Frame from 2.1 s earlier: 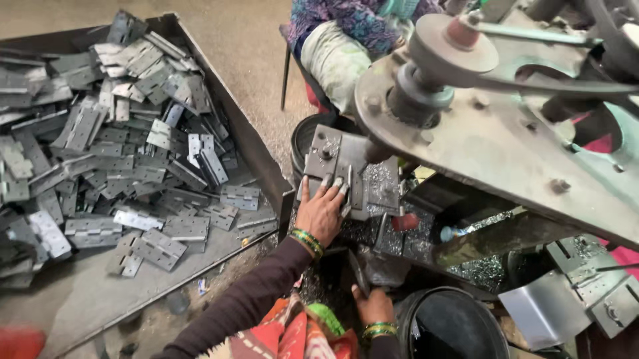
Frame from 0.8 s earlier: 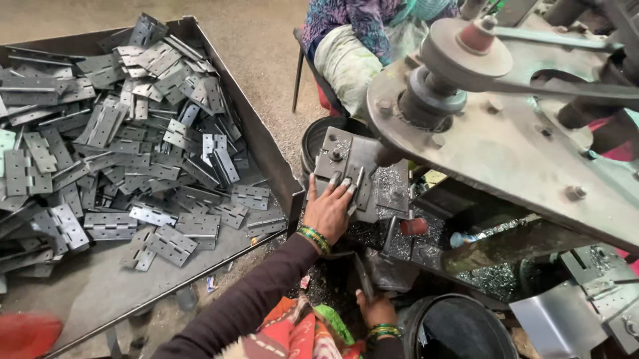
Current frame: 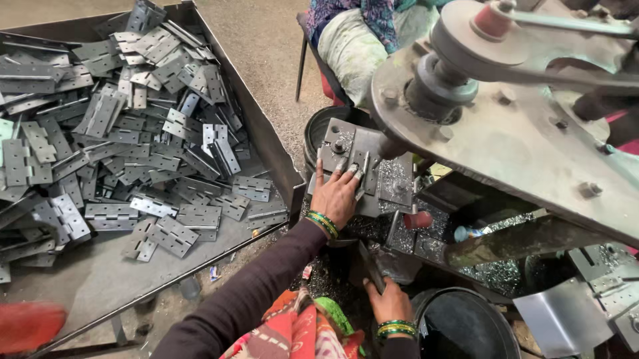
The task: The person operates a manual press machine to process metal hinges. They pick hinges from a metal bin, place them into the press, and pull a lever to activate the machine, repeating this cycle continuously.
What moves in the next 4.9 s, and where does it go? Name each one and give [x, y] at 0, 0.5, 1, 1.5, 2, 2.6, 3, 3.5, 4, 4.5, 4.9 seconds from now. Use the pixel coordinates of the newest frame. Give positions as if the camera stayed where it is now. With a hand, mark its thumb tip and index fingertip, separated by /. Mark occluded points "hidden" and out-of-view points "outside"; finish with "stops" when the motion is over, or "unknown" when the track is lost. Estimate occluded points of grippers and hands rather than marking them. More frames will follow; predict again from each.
steel hinge: [363, 173] [364, 169] [366, 158] [368, 146] [367, 149] [368, 151] [369, 150] [368, 150] [365, 184] [376, 190] [365, 184]
left hand: [353, 195]/[356, 176] [350, 190]/[355, 175] [356, 179]/[359, 161] [357, 168]/[361, 153] [357, 172]/[359, 158] [360, 174]/[363, 158] [357, 172]/[363, 158] [358, 173]/[363, 158] [370, 221]/[361, 194] [372, 197]/[369, 185] [377, 218]/[374, 199]
right hand: [366, 283]/[381, 293] [362, 280]/[384, 289] [358, 281]/[379, 289] [362, 283]/[382, 291] [367, 283]/[381, 289] [371, 281]/[387, 286] [365, 284]/[384, 294] [360, 291]/[362, 277] [374, 280]/[386, 281] stops

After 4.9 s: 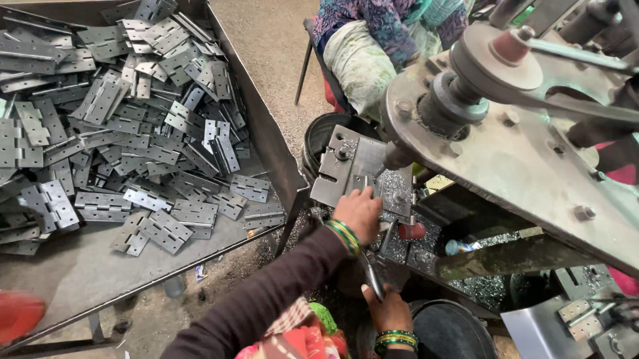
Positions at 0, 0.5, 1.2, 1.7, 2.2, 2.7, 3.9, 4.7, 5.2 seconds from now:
steel hinge: [364, 192] [365, 192] [363, 194] [361, 187] [365, 180] [368, 164] [372, 158] hidden hidden
steel hinge: [166, 231] [166, 231] [166, 231] [166, 231] [166, 231] [166, 231] [166, 231] [166, 231] [190, 214]
left hand: [374, 227]/[372, 208] [353, 217]/[355, 202] [354, 217]/[356, 201] [350, 208]/[353, 194] [351, 200]/[357, 186] [361, 188]/[361, 175] [364, 175]/[363, 176] [360, 201]/[361, 180] [205, 238]/[182, 214]
right hand: [364, 285]/[381, 291] [365, 286]/[379, 291] [363, 286]/[381, 281] [357, 290]/[373, 300] [354, 290]/[372, 300] [358, 295]/[374, 311] [358, 293]/[375, 306] [365, 291]/[377, 296] [364, 273]/[374, 282]

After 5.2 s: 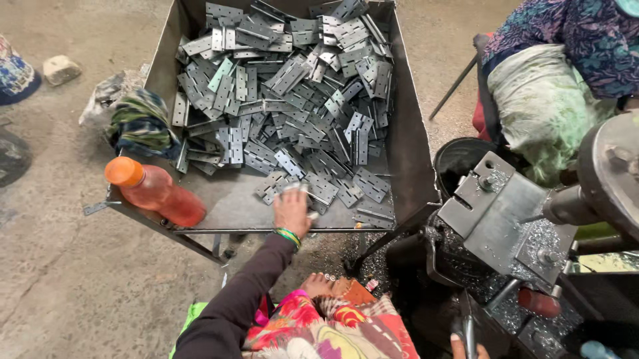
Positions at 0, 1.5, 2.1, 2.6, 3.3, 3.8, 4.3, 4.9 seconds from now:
steel hinge: [316, 191] [335, 209] [489, 233] [498, 297] [509, 289] [506, 245] [509, 236] [509, 238]
metal press lever handle: [467, 324] [464, 328] [468, 333] [465, 338] [467, 338] [466, 333] [457, 328] [459, 327]
left hand: [316, 216]/[307, 189] [326, 212]/[339, 201] [471, 260]/[496, 246] [462, 307]/[503, 309] [476, 293]/[507, 296] [484, 270]/[491, 240] [485, 252]/[493, 229] [478, 256]/[491, 233]
right hand: [453, 323]/[462, 340] [452, 340]/[465, 350] [455, 341]/[473, 350] [454, 340]/[471, 348] [453, 338]/[463, 350] [452, 339]/[466, 347] [448, 332]/[461, 344] [453, 331]/[466, 346]

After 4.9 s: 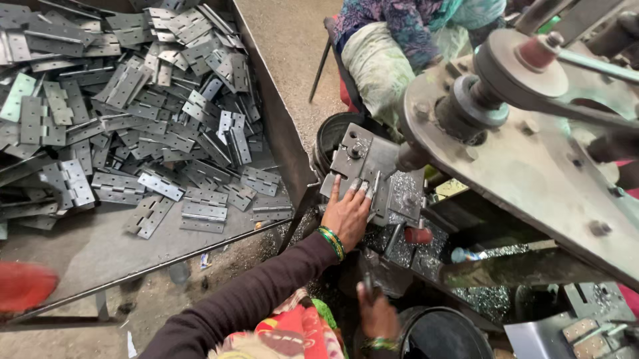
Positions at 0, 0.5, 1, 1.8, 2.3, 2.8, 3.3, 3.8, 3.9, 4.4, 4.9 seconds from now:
steel hinge: [373, 195] [373, 196] [371, 191] [375, 186] [376, 180] [378, 169] [377, 172] [378, 172] [380, 170] [382, 166] [382, 165]
left hand: [362, 216]/[366, 193] [359, 218]/[364, 198] [354, 212]/[360, 197] [359, 204]/[364, 194] [360, 199]/[367, 185] [368, 191]/[371, 178] [368, 191]/[370, 178] [365, 191]/[369, 181] [367, 191]/[371, 179] [368, 186]/[375, 173] [369, 188]/[370, 181]

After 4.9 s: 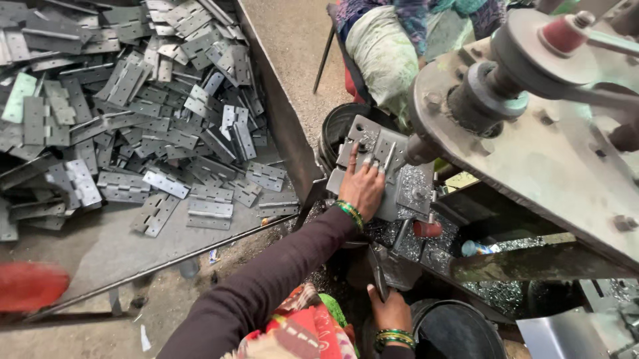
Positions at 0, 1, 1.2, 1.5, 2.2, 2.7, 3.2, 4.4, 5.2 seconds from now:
steel hinge: [388, 157] [391, 152] [390, 153] [389, 154] [398, 184] [381, 196] [381, 191] [381, 181] [385, 175]
left hand: [376, 181]/[376, 174] [380, 173]/[381, 168] [378, 172]/[384, 158] [382, 178]/[383, 156] [390, 201]/[394, 185] [382, 208]/[379, 187] [379, 215]/[375, 180] [368, 205]/[372, 183] [370, 196]/[377, 180]

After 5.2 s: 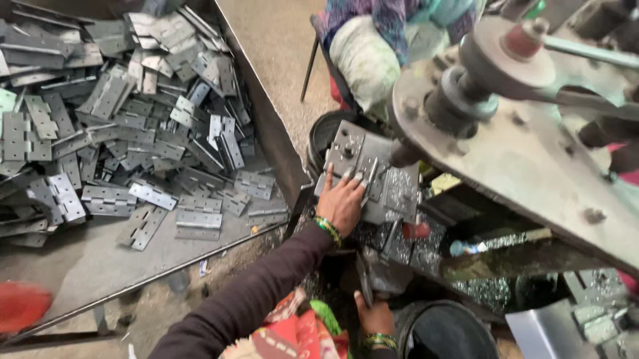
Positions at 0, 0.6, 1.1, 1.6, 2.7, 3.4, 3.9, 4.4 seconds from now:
steel hinge: [369, 179] [371, 168] [372, 168] [373, 169] [373, 162] [376, 156] [379, 133] hidden
metal press lever handle: [364, 281] [368, 282] [367, 279] [372, 278] [374, 276] [363, 282] [374, 280] [377, 265]
left hand: [356, 200]/[362, 185] [359, 192]/[362, 178] [360, 192]/[362, 183] [360, 190]/[362, 181] [359, 185]/[362, 176] [367, 179]/[367, 174] [366, 181]/[370, 158] [235, 231]/[239, 218]
right hand: [358, 290]/[375, 300] [360, 290]/[374, 304] [359, 289]/[374, 304] [366, 290]/[381, 299] [366, 288]/[376, 295] [354, 292]/[371, 300] [367, 290]/[381, 293] [368, 269]/[380, 273]

